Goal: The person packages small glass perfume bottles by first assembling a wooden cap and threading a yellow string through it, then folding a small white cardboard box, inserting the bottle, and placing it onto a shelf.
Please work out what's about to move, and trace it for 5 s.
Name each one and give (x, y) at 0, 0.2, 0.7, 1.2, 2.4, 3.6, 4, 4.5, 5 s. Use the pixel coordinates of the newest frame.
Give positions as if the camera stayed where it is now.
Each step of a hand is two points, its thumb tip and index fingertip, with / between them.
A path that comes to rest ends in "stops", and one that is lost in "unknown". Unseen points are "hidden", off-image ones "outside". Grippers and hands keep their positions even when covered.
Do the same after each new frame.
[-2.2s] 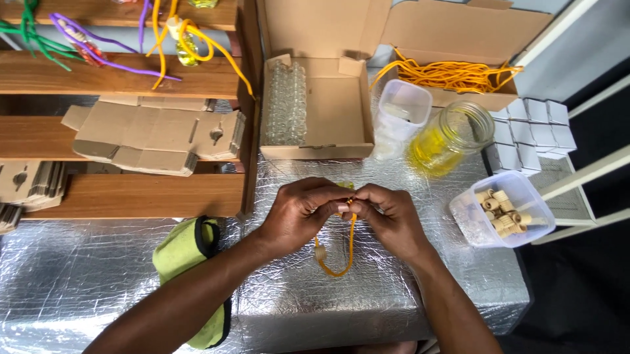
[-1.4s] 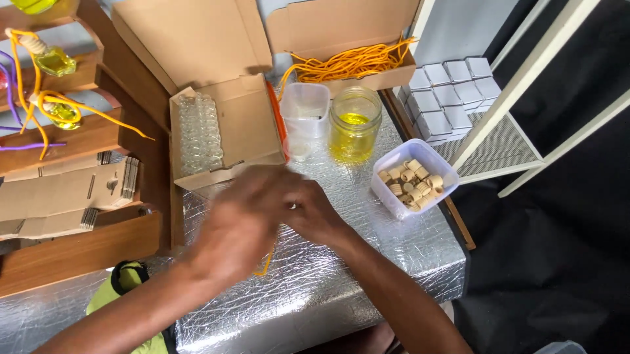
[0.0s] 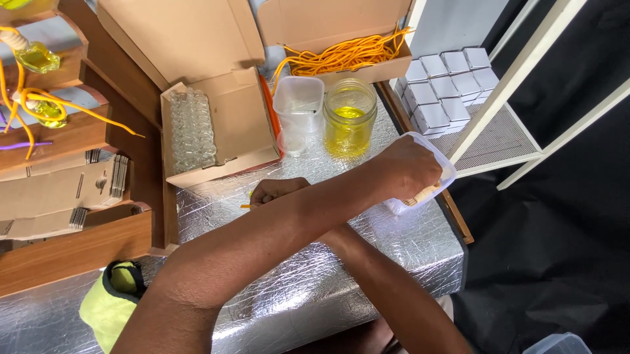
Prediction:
yellow string: (245, 206) (245, 207) (246, 206) (256, 271) (255, 249) (261, 258) (262, 254) (260, 254) (255, 257)
small wooden bead: hidden hidden hidden hidden (238, 191) (253, 204) (252, 203) (244, 206) (242, 215)
left hand: (417, 190)/(424, 185) (412, 192)/(421, 189) (406, 194)/(420, 191) (395, 196)/(415, 188) (235, 190)/(238, 180) (251, 201)/(250, 193) (253, 203)/(247, 194) (246, 201)/(240, 197) (238, 205)/(240, 206)
right hand: (256, 211)/(254, 212) (257, 211)/(255, 210) (260, 209)/(256, 210) (283, 202)/(280, 202) (264, 203)/(258, 204) (258, 203)/(251, 206) (254, 200)/(245, 202) (246, 205)/(242, 202) (250, 218)/(249, 211)

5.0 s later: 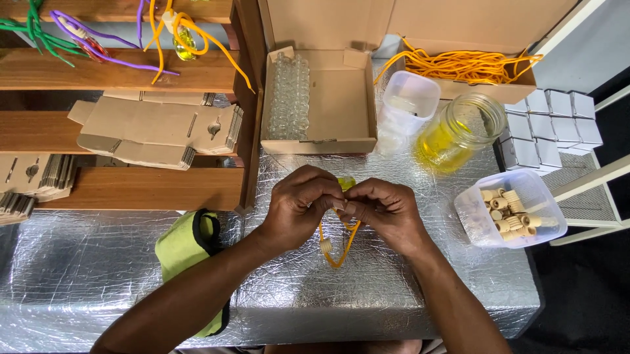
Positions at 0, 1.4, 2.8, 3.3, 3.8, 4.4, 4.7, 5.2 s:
small glass bottle of yellow perfume: (345, 184) (345, 184) (342, 187) (336, 176) (331, 178) stops
wooden bottle cap: (326, 246) hidden (396, 162) (340, 166) (337, 173) stops
yellow string: (345, 250) (321, 203) (381, 217) (358, 213) (361, 218) (351, 224) (340, 225) (322, 192)
small wooden bead: (342, 204) hidden (388, 177) hidden hidden (343, 183) (339, 182) hidden
left hand: (345, 193)/(347, 195) (288, 173)/(279, 170) (345, 200)/(343, 170) (343, 182)/(342, 168) (339, 186)/(341, 171) (336, 185)/(342, 171) (336, 186)/(340, 176) (339, 190)/(341, 181)
right hand: (344, 207)/(345, 200) (351, 214)/(347, 209) (389, 171)/(394, 146) (344, 161)/(329, 151) (341, 171)/(328, 163) (352, 169)/(327, 157) (348, 177)/(331, 167) (341, 182)/(349, 161)

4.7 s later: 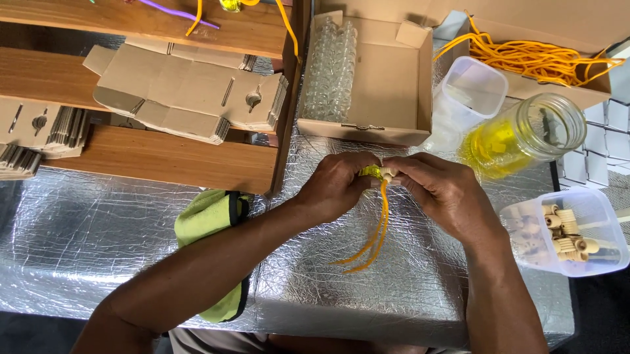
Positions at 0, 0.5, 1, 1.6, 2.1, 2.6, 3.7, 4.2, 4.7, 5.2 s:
small glass bottle of yellow perfume: (371, 172) (376, 175) (374, 174) (381, 171) (384, 169) (374, 160) (374, 172) (379, 176) (383, 178) (382, 181)
wooden bottle cap: (388, 172) (391, 171) (393, 174) (390, 156) (388, 153) (381, 147) (390, 171) (394, 174) stops
yellow string: (382, 226) (366, 186) (368, 190) (364, 171) (371, 161) (421, 183) (408, 220) (365, 187) (368, 192) (368, 196)
small wooden bead: (387, 178) hidden hidden (398, 162) (399, 157) (393, 150) (392, 177) (390, 163) hidden hidden
left hand: (376, 179)/(383, 169) (379, 185)/(383, 174) (383, 185)/(385, 173) (386, 173)/(391, 161) (387, 172)/(396, 137) (380, 168)/(382, 134) (379, 183)/(386, 146) (384, 185)/(386, 139) (382, 189)/(387, 137) (381, 191)/(391, 141)
right hand: (398, 173)/(381, 160) (390, 178)/(403, 156) (384, 181)/(392, 146) (395, 171)/(398, 147) (415, 160)/(413, 154) (429, 164)/(428, 165) (403, 174)/(385, 154) (397, 179)/(391, 148) (394, 186)/(390, 155) (390, 183)/(386, 172)

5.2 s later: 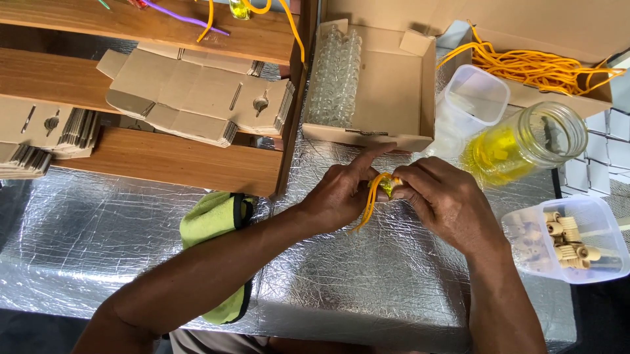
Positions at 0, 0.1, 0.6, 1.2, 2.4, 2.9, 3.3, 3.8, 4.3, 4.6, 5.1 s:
small glass bottle of yellow perfume: (385, 186) (384, 185) (390, 191) (383, 184) (376, 181) (379, 186) (380, 193) (376, 180) stops
wooden bottle cap: (396, 182) (396, 180) (397, 185) (395, 176) (392, 180) (393, 186) (396, 190) (393, 182) (392, 179) (384, 172) (389, 177)
yellow string: (371, 200) (372, 198) (371, 191) (375, 178) (435, 180) (425, 184) (426, 214) (399, 181) (419, 178) (424, 176) (434, 183)
small wooden bead: hidden hidden hidden (390, 172) (394, 173) (400, 173) (405, 181) (406, 176) (406, 172) (406, 170) (410, 177)
left hand: (384, 196)/(394, 147) (382, 196)/(393, 145) (387, 192)/(397, 146) (380, 192)/(388, 145) (382, 190)/(387, 171) (375, 176)/(392, 170) (382, 178)/(397, 179) (387, 194)/(395, 180) (389, 188)/(400, 170) (384, 181)/(394, 164) (388, 183)/(400, 166)
right hand: (393, 187)/(389, 176) (392, 182)/(389, 176) (403, 185)/(385, 164) (394, 175)/(392, 174) (435, 157)/(428, 147) (429, 165)/(411, 150) (412, 177)/(397, 173) (411, 182)/(399, 178) (416, 175)/(404, 171) (417, 172)/(416, 164) (418, 177)/(417, 175)

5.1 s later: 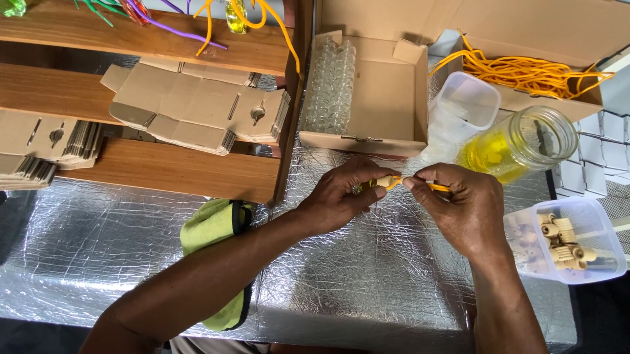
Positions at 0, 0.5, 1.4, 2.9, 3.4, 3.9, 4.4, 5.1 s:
yellow string: (428, 186) (432, 196) (415, 195) (400, 166) (395, 169) (385, 167) (393, 199) (401, 239)
small wooden bead: (405, 181) (402, 185) (387, 180) (380, 164) (380, 167) (380, 167) (380, 167) hidden
left hand: (384, 187)/(395, 170) (388, 192)/(400, 167) (389, 189)/(392, 171) (376, 181)/(380, 164) (400, 331)/(454, 322) unknown
right hand: (413, 180)/(412, 178) (408, 187)/(400, 186) (401, 190)/(391, 184) (392, 165)/(390, 155) (384, 179)/(384, 155) (397, 172)/(405, 145) (384, 170)/(381, 152) (255, 127)/(245, 106)

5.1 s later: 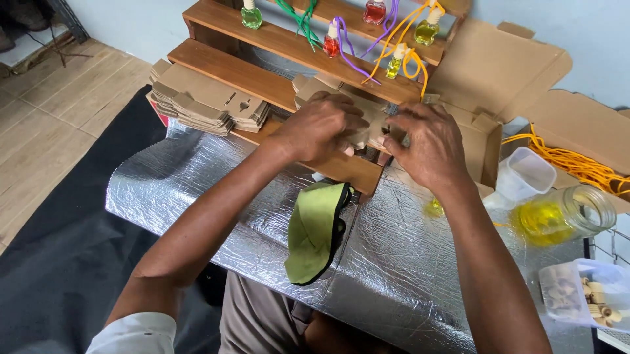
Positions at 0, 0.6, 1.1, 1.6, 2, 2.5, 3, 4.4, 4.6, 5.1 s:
die-cut cardboard box blank: (356, 113) (363, 119) (367, 116) (368, 116) (369, 118) (366, 119) (376, 146) (442, 273) stops
left hand: (351, 151)/(359, 141) (356, 140)/(368, 126) (359, 143)/(371, 133) (359, 143)/(369, 135) (359, 124)/(353, 128) (374, 110)/(374, 109) (417, 195)/(416, 192) (427, 253)/(435, 231) (427, 252)/(437, 232) (424, 257)/(433, 235)
right hand: (389, 137)/(387, 121) (386, 141)/(389, 128) (385, 140)/(389, 129) (387, 141)/(387, 129) (394, 136)/(390, 130) (416, 133)/(418, 116) (432, 153)/(435, 131) (476, 256)/(489, 252) (482, 261)/(487, 265) (485, 259)/(470, 252)

